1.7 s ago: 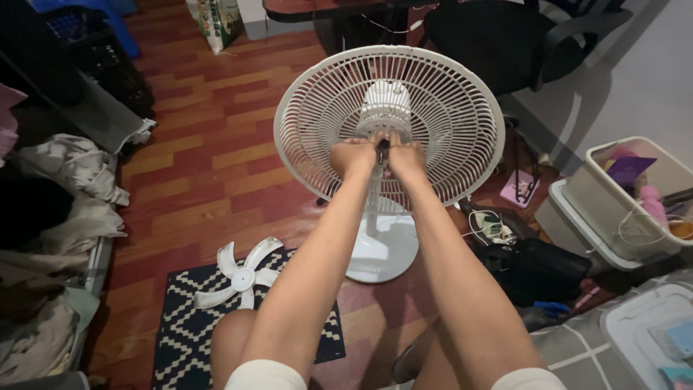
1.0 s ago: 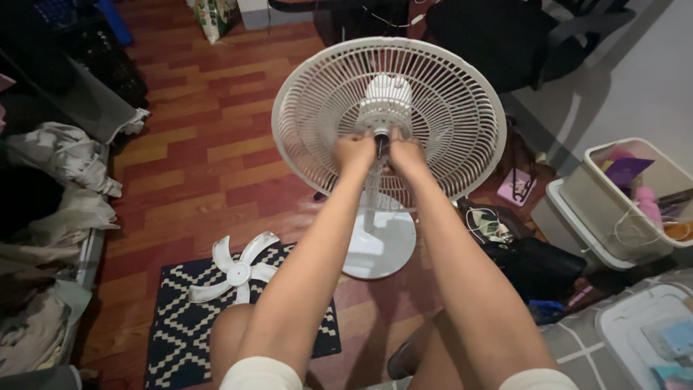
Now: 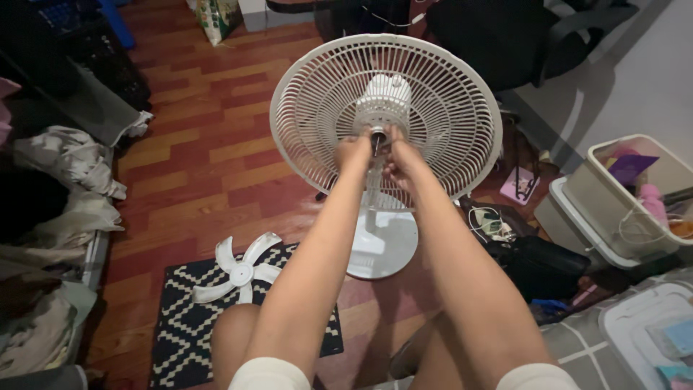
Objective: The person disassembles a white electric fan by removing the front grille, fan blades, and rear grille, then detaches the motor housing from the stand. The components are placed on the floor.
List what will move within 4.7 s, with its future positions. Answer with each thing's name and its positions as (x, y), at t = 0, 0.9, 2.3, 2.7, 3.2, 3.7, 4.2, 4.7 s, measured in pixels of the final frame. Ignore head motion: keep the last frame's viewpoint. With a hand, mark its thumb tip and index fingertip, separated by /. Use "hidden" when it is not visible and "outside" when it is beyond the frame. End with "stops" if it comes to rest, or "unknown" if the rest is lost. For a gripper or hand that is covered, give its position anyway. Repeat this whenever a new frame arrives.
left hand: (368, 127)/(366, 144) (370, 124)/(375, 143) (380, 120)/(363, 134) (374, 142)/(390, 154) (380, 133)/(364, 148) (367, 135)/(363, 147) (380, 133)/(370, 136) (373, 132)/(369, 129)
right hand: (389, 123)/(383, 147) (378, 119)/(378, 135) (395, 133)/(391, 147) (396, 124)/(414, 143) (406, 141)/(395, 144) (399, 141)/(392, 150) (404, 146)/(393, 151) (402, 153)/(394, 157)

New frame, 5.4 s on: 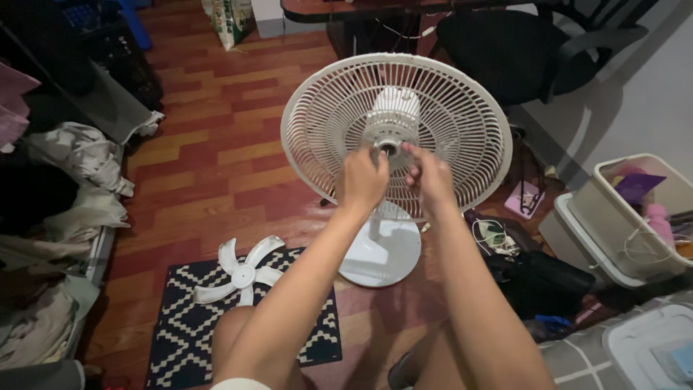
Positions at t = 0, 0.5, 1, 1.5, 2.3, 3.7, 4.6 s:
white plastic grille lock nut: (388, 147) (388, 145) (389, 147) (387, 149) (388, 150) (391, 160) (390, 167)
left hand: (385, 152)/(374, 143) (390, 154)/(375, 139) (392, 153)/(377, 142) (385, 159)/(376, 159) (381, 160)/(374, 150) (385, 161)/(378, 152) (374, 169)/(377, 156)
right hand: (418, 154)/(409, 156) (418, 157)/(405, 154) (412, 164)/(400, 163) (414, 157)/(404, 156) (406, 165)/(401, 161) (399, 169)/(397, 168) (405, 165)/(403, 167)

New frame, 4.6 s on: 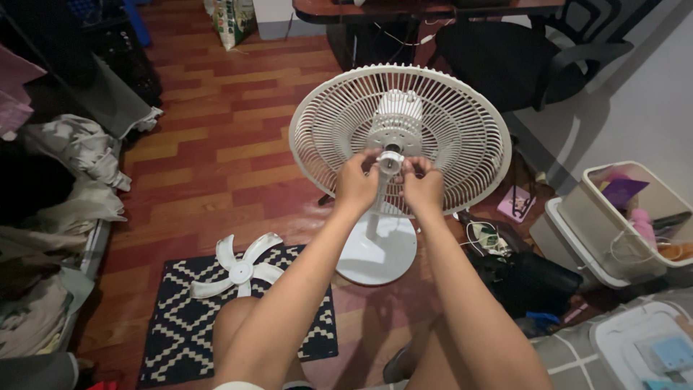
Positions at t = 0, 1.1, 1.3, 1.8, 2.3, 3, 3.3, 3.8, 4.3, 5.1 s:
white round rear fan grille: (398, 141) (398, 141) (398, 141) (398, 141) (398, 141) (398, 141) (398, 141) (398, 141) (403, 140) (358, 168)
white plastic grille lock nut: (390, 164) (251, 242) (247, 267) (233, 276) stops
left hand: (374, 165)/(377, 152) (202, 258)/(197, 244) (179, 276)/(173, 256) (174, 281)/(165, 262) (178, 279)/(169, 260) (256, 198)/(256, 191) (323, 185)/(324, 176) (294, 170)/(278, 146) (297, 149)/(293, 133) (229, 165)/(225, 153)
right hand: (404, 162)/(402, 164) (257, 242)/(261, 245) (257, 268)/(262, 274) (247, 279)/(254, 283) (246, 278)/(251, 274) (311, 198)/(307, 196) (413, 201)/(407, 195) (505, 196)/(533, 180) (506, 172)/(507, 167) (462, 203)/(463, 204)

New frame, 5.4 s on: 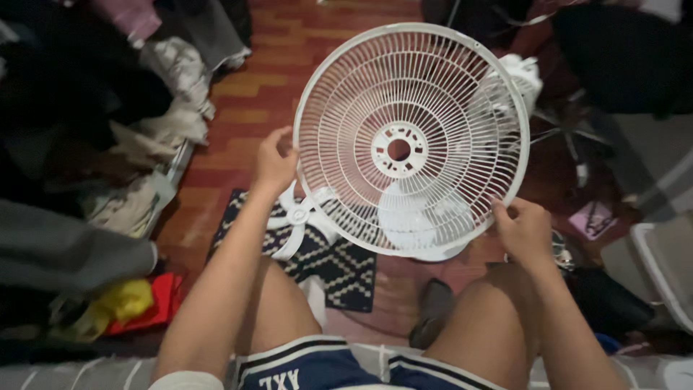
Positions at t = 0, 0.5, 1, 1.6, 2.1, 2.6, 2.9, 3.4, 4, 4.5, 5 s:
white round rear fan grille: (407, 143) (332, 164) (285, 172) (270, 197) (269, 196) (269, 204) (268, 202) (272, 209) stops
white fan stand with motor housing: (476, 146) (476, 146) (476, 146) (476, 146) (476, 146) (476, 146) (476, 146) (476, 146) (460, 143) stops
left hand: (297, 146)/(290, 127) (252, 191)/(245, 189) (220, 212)/(211, 206) (231, 239)/(225, 238) (240, 212)/(235, 198) (247, 216)/(244, 195) (265, 211)/(263, 191) (381, 171)/(380, 151) (405, 171)/(408, 156) stops
right hand: (494, 199)/(494, 197) (401, 190)/(400, 194) (355, 187)/(354, 197) (312, 221)/(311, 223) (303, 225)/(302, 227) (300, 238)/(301, 244) (324, 222)/(337, 213) (421, 182)/(420, 177) (438, 166)/(452, 155) (442, 160)/(450, 156) (436, 160)/(452, 159)

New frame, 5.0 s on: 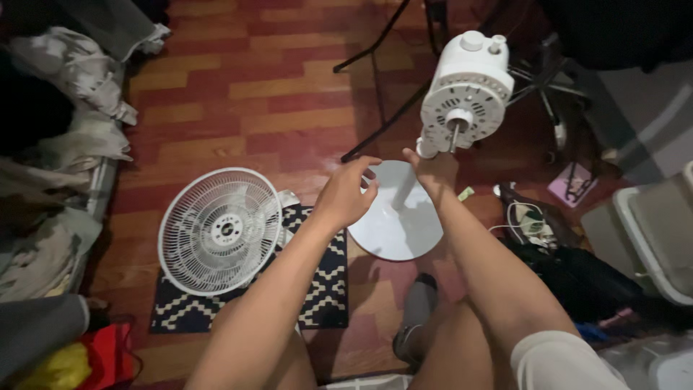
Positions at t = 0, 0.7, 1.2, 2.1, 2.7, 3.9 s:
white fan stand with motor housing: (433, 144) (450, 144) (460, 165) (466, 169) stops
small white screw knob: (420, 144) (420, 144) (420, 144) (420, 144) (420, 144) (429, 174)
left hand: (376, 183)/(378, 161) (376, 180)/(379, 159) (412, 178)/(416, 157) (442, 181)/(443, 169) (432, 170)/(435, 153) (432, 181)/(435, 167)
right hand: (407, 153)/(427, 148) (425, 161)/(435, 148) (445, 187)/(446, 178) (459, 212)/(470, 193) (526, 168)/(557, 134) (437, 225)/(451, 215)

